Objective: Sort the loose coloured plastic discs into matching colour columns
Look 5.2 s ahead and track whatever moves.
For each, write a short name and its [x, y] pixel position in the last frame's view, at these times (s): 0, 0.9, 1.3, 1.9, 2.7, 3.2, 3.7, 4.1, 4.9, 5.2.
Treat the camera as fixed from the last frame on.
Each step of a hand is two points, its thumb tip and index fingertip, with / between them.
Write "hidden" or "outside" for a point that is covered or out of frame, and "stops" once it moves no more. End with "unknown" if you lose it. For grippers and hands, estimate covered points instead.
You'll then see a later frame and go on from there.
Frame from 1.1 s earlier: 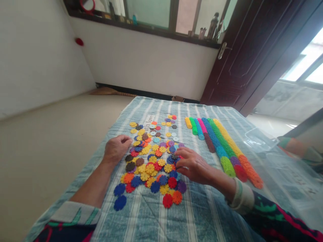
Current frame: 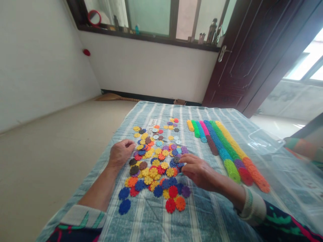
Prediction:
light blue plastic disc: [181, 169] [204, 138] [204, 139] [204, 140] [204, 140] hidden hidden hidden hidden hidden
light blue plastic disc: [179, 150] [179, 150] [179, 150] [179, 150] [178, 146] [193, 140] [205, 139] stops
right hand: [184, 170]/[185, 178] [205, 136]/[206, 141] [206, 138]/[206, 140] [202, 141]/[200, 141] [179, 151]/[180, 154] [194, 137]/[193, 141] [206, 137]/[207, 142] [207, 138]/[206, 140] [186, 144]/[186, 144] [161, 146]/[162, 146]

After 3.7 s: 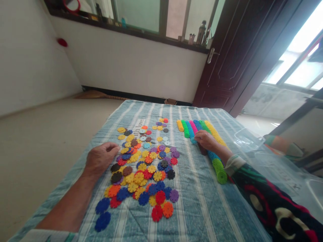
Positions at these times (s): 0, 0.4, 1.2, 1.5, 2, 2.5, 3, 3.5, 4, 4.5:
light blue plastic disc: [146, 145] [146, 145] [146, 145] [146, 145] [146, 146] [193, 139] [193, 141] [194, 141] [194, 143] [194, 144]
right hand: [195, 138]/[196, 143] [196, 139]/[195, 142] [176, 146]/[175, 146] [148, 149]/[150, 149] [151, 148]/[151, 153] [194, 136]/[193, 139] [196, 140]/[195, 143] [195, 144]/[191, 140] [189, 151]/[186, 149] [177, 184]/[172, 182]

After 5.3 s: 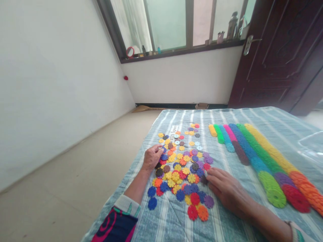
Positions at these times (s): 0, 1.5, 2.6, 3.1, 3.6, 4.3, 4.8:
white plastic disc: [177, 142] [177, 142] [177, 142] [177, 141] [176, 139] [175, 142] [190, 140]
left hand: [163, 150]/[164, 148] [160, 147]/[160, 150] [172, 142]/[173, 144] [178, 140]/[178, 140] [176, 141]/[177, 141] [174, 143]/[174, 142] [188, 140]/[189, 139]
right hand: [211, 184]/[204, 182] [207, 179]/[208, 182] [208, 180]/[207, 185] [208, 179]/[207, 183] stops

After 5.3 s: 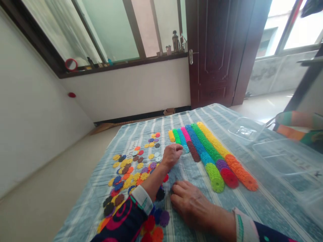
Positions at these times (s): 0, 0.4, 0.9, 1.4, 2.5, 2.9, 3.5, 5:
white plastic disc: [135, 153] [135, 153] [135, 153] [135, 153] [147, 152] [183, 152] [185, 152] [187, 152]
left hand: [181, 151]/[184, 151] [183, 149]/[186, 148] [187, 154]/[186, 150] [155, 151]/[156, 151] [150, 153]/[149, 153] [182, 156]/[184, 157] [184, 153]/[183, 150] [159, 161]/[156, 161]

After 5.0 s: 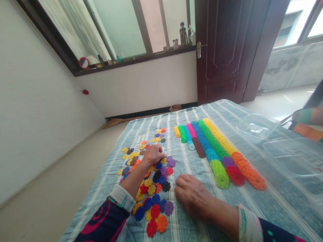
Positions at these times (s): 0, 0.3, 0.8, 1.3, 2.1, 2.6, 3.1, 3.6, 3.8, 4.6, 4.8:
white plastic disc: [164, 155] [168, 151] [191, 147] [192, 148] [192, 148] hidden hidden hidden hidden hidden hidden
white plastic disc: [162, 149] [162, 149] [162, 149] [163, 149] [164, 148] [193, 148] stops
left hand: [164, 155]/[162, 155] [169, 152]/[169, 153] [189, 147]/[192, 148] [172, 143]/[175, 144] [164, 149]/[164, 149] [191, 147]/[193, 148] [191, 150]/[192, 147] [191, 150]/[193, 145] [192, 150]/[192, 141] stops

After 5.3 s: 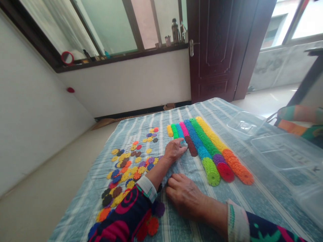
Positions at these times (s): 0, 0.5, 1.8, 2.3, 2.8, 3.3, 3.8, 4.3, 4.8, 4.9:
white plastic disc: [184, 146] [185, 146] [181, 153] stops
left hand: [185, 148]/[185, 141] [186, 148]/[185, 140] [118, 173]/[120, 173] [108, 173]/[111, 171] [111, 175]/[115, 173] [113, 176]/[118, 171] [133, 179]/[135, 169] [141, 181]/[148, 172] [123, 173]/[128, 167] [120, 173]/[125, 168]
right hand: [169, 195]/[170, 198] [169, 195]/[170, 198] [170, 191]/[172, 198] [171, 191]/[171, 196] [172, 193]/[170, 197] [172, 196]/[170, 198] [172, 197]/[170, 199] [171, 199]/[169, 201] [146, 231]/[143, 225] [141, 227]/[140, 223]

